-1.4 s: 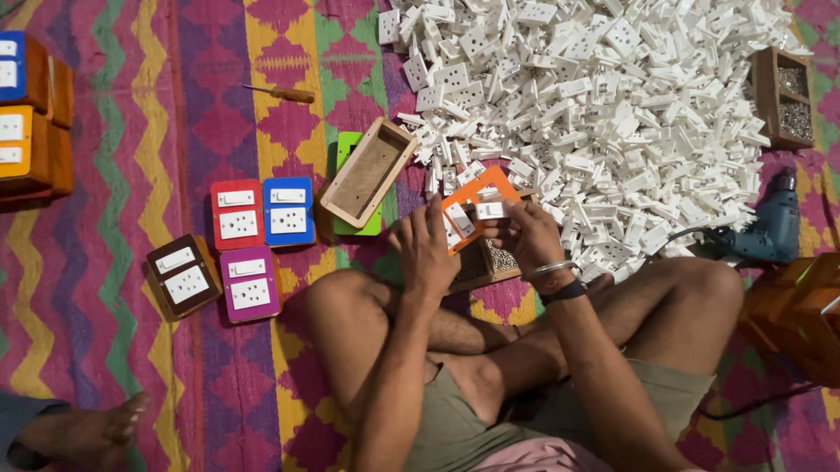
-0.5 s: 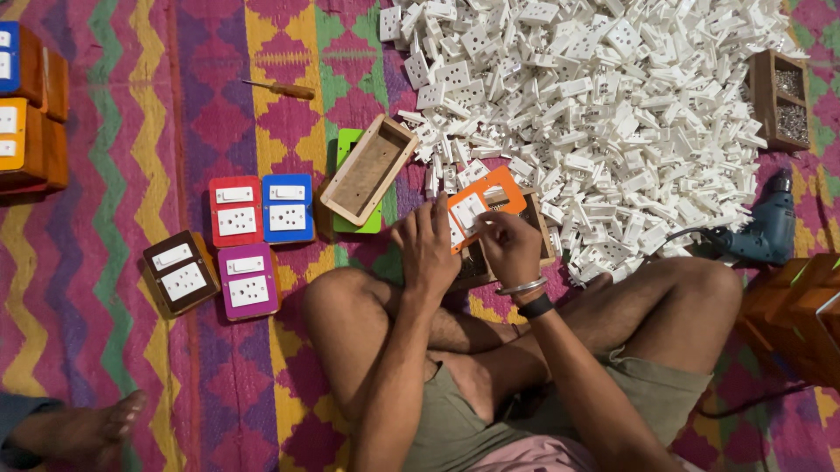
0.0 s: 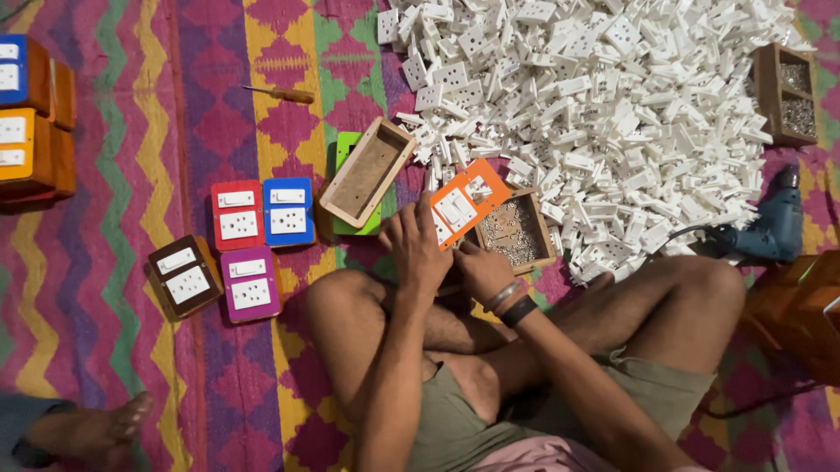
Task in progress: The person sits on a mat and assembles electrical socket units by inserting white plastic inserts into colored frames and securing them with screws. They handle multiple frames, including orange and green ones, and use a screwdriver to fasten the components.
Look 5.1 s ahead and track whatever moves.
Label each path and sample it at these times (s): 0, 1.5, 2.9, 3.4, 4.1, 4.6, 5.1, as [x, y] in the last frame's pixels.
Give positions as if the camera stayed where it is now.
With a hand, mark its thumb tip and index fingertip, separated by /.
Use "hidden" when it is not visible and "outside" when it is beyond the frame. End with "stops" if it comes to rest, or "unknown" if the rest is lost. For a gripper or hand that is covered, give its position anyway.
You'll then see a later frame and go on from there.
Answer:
right hand: [464, 270]/[457, 259] [473, 218]/[485, 241] [482, 233]/[469, 236] [472, 228]/[465, 225] [464, 227]/[466, 229] [455, 263]/[448, 254] [477, 243]/[465, 240]

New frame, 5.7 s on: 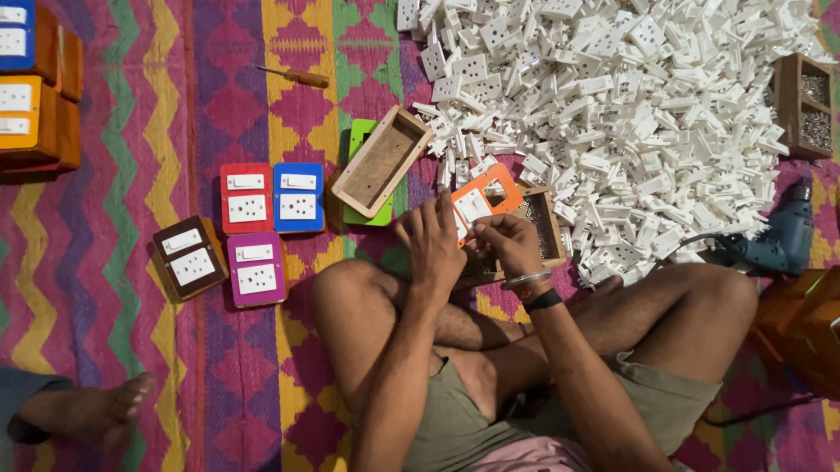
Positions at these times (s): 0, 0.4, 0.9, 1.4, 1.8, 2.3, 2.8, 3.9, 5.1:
orange faceplate with white socket: [478, 206] [469, 201] [468, 202] [469, 204] [469, 207] [469, 209] [475, 210] [477, 231] [431, 210]
white switch insert: [475, 205] [466, 203] [465, 201] [468, 204] [470, 207] [470, 209] [476, 212] [481, 230] [432, 207]
left hand: [452, 239]/[443, 190] [449, 228]/[430, 188] [452, 238]/[431, 191] [443, 238]/[437, 189] [446, 237]/[441, 191] [443, 234]/[443, 191] [448, 236]/[444, 194] [467, 229]/[456, 213] [416, 205]/[408, 206]
right hand: [481, 226]/[478, 225] [467, 243]/[473, 245] [468, 261]/[471, 257] [489, 206]/[490, 204] [481, 192]/[479, 189] [476, 191]/[475, 186] [479, 194]/[495, 165] [484, 215]/[498, 182] [450, 240]/[462, 231]

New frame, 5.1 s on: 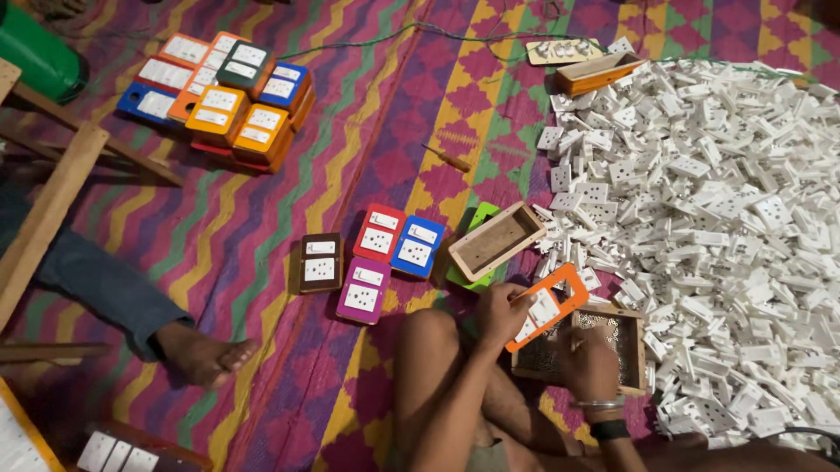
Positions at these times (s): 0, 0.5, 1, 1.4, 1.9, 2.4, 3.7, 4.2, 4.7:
orange faceplate with white socket: [545, 307] [562, 300] [572, 325] [586, 328] [587, 329] [587, 331] [604, 331] [592, 339] [599, 334]
white switch insert: [546, 304] [562, 297] [573, 321] [584, 320] [586, 323] [588, 326] [605, 326] [591, 334] [598, 330]
left hand: [533, 298]/[524, 296] [544, 292]/[541, 290] [555, 316]/[552, 315] [566, 317]/[564, 315] [567, 320]/[565, 317] [561, 318]/[564, 319] [585, 328]/[579, 304] [598, 341]/[584, 324] [596, 335]/[585, 313]
right hand: [552, 341]/[566, 337] [564, 357]/[566, 349] [591, 333]/[589, 324] [575, 332]/[579, 327] [575, 330]/[584, 329] [619, 329]/[633, 327] [636, 327]/[630, 325] [620, 326]/[620, 328] [627, 323]/[627, 327]

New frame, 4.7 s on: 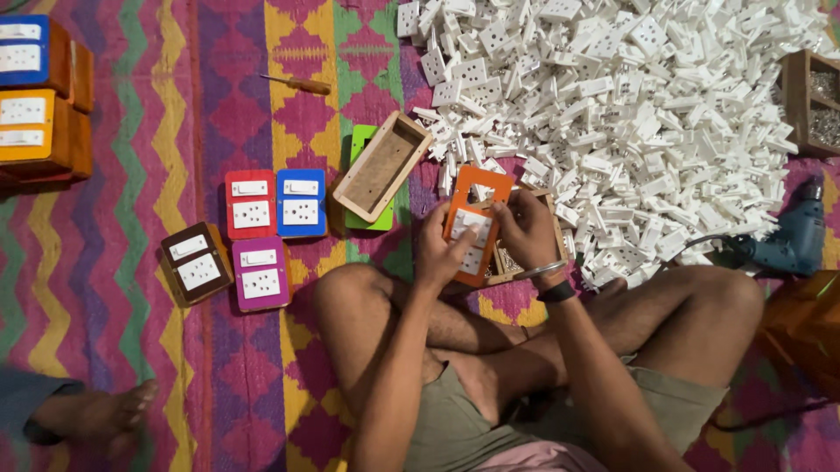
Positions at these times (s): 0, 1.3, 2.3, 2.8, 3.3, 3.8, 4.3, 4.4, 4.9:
orange faceplate with white socket: [474, 224] [487, 228] [477, 200] [480, 203] [474, 207] [476, 208] [481, 211] [481, 209] [475, 204]
white switch insert: [472, 220] hidden [481, 196] [485, 199] [478, 202] [480, 202] [486, 205] [484, 203] [478, 197]
left hand: [471, 227]/[458, 206] [488, 254]/[485, 198] [442, 224]/[471, 215] [452, 224]/[477, 213] [438, 227]/[467, 212] [438, 228]/[469, 213] [443, 228]/[475, 212] [440, 230]/[473, 212] [435, 227]/[466, 210]
right hand: [495, 204]/[498, 207] [515, 189]/[506, 196] [510, 215]/[508, 216] [502, 206]/[499, 211] [496, 211]/[500, 206] [492, 209]/[502, 207] [489, 215]/[501, 215] [491, 213]/[506, 204] [493, 244]/[496, 203]

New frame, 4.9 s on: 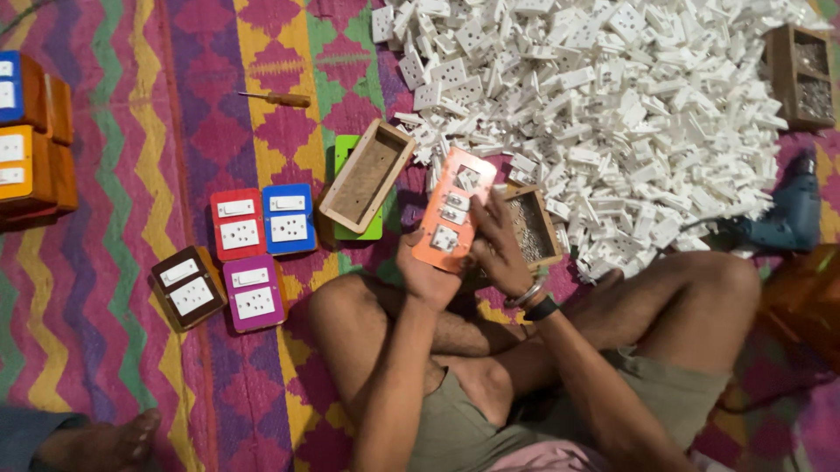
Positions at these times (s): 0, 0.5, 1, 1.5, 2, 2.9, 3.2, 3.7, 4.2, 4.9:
orange faceplate with white socket: [454, 210] [450, 209] [460, 210] [460, 210] [454, 213] [451, 212] [455, 214] [451, 214] [466, 215] [475, 221]
left hand: [416, 235]/[446, 216] [415, 233]/[444, 216] [427, 233]/[452, 223] [428, 233]/[454, 221] [419, 232]/[449, 213] [416, 231]/[446, 212] [414, 233]/[445, 212] [417, 234]/[445, 214] [439, 234]/[464, 229] [453, 238]/[471, 221]
right hand: [475, 248]/[476, 206] [502, 252]/[496, 249] [486, 224]/[479, 225] [476, 225]/[475, 228] [470, 226]/[473, 223] [478, 260]/[468, 232] [471, 263]/[479, 220] [504, 238]/[500, 236] [502, 251]/[499, 247] [487, 209]/[487, 207]

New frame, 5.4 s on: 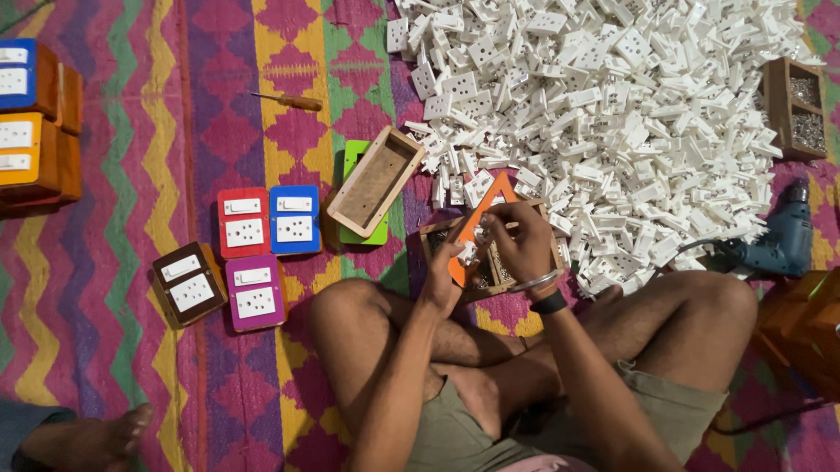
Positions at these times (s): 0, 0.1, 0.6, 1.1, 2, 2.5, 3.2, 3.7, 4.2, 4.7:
right hand: [490, 216]/[492, 211] [487, 219]/[490, 213] [487, 215]/[490, 213] [491, 205]/[492, 214] [501, 209]/[515, 209] [510, 218]/[520, 216] [508, 262]/[501, 260] [489, 228]/[486, 222] stops

